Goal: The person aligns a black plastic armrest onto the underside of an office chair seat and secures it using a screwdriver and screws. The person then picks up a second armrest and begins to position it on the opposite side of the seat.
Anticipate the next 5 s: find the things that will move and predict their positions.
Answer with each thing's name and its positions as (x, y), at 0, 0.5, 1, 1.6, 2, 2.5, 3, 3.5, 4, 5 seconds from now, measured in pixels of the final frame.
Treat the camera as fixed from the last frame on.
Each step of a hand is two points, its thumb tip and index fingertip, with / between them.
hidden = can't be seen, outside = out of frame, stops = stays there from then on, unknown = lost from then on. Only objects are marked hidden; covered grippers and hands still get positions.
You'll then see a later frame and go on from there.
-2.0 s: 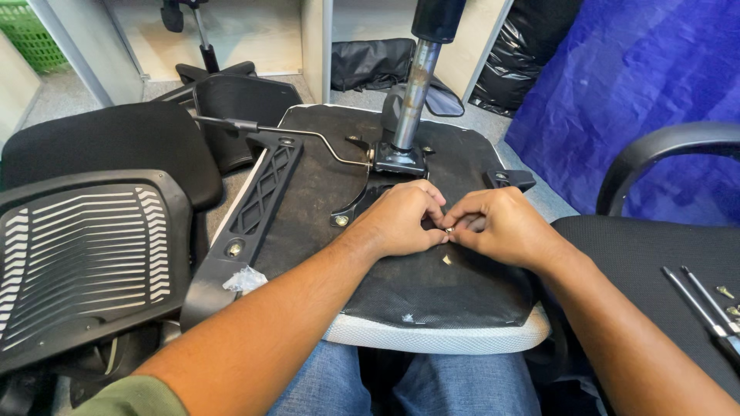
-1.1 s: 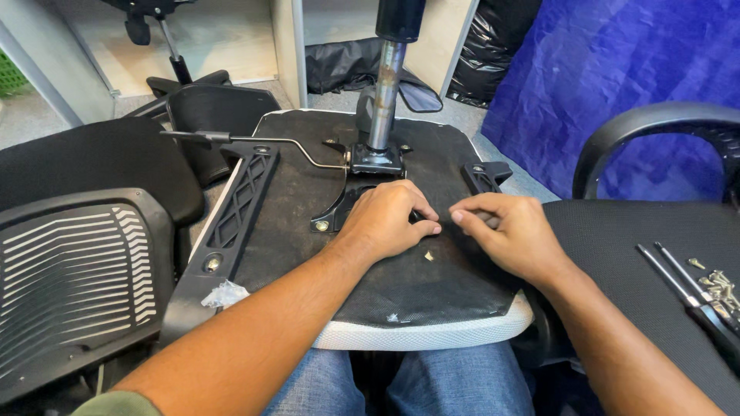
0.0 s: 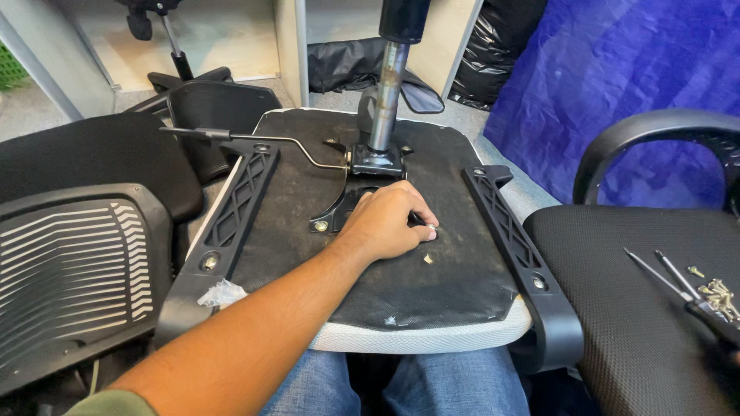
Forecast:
black-handled screwdriver: (697, 307) (690, 139) (479, 141) (463, 140) (451, 140) (442, 143) (430, 144) (441, 143) (447, 149) (442, 154)
right hand: (691, 323)/(693, 313) (693, 194)/(706, 166) (526, 118)/(546, 46) (502, 120)/(516, 51) (475, 117)/(494, 50) (461, 111)/(489, 50) (456, 92)/(474, 48) (476, 86)/(490, 51) (488, 93)/(502, 62) (496, 90)/(502, 53)

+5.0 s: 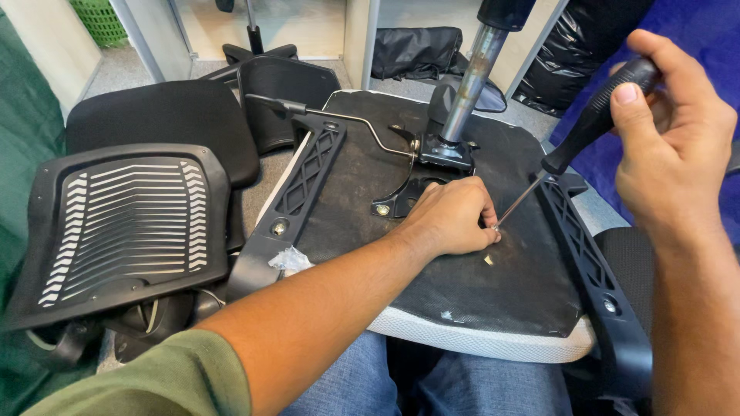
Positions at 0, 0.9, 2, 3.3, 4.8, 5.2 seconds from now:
right hand: (614, 89)/(631, 49) (611, 94)/(635, 51) (609, 103)/(649, 53) (582, 102)/(615, 52) (597, 108)/(630, 58) (610, 105)/(630, 56)

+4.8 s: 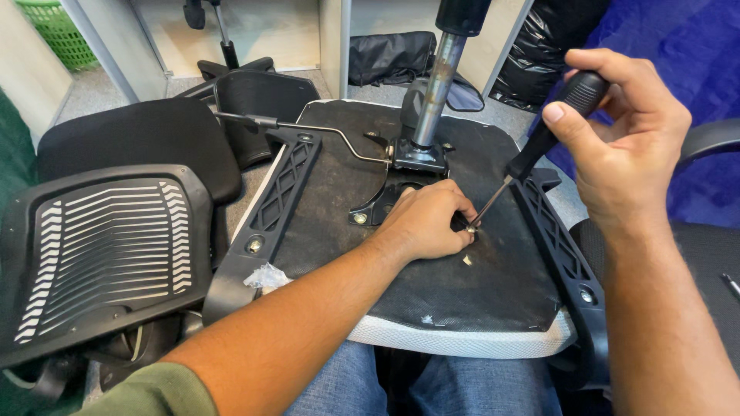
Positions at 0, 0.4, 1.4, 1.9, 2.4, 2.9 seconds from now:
black-handled screwdriver: (532, 151) (526, 149) (516, 148) (530, 149) (537, 155) (539, 151)
right hand: (548, 106)/(573, 57) (560, 103)/(574, 54) (547, 94)/(546, 53) (569, 110)/(578, 52) (551, 108)/(581, 70) (563, 100)/(585, 52)

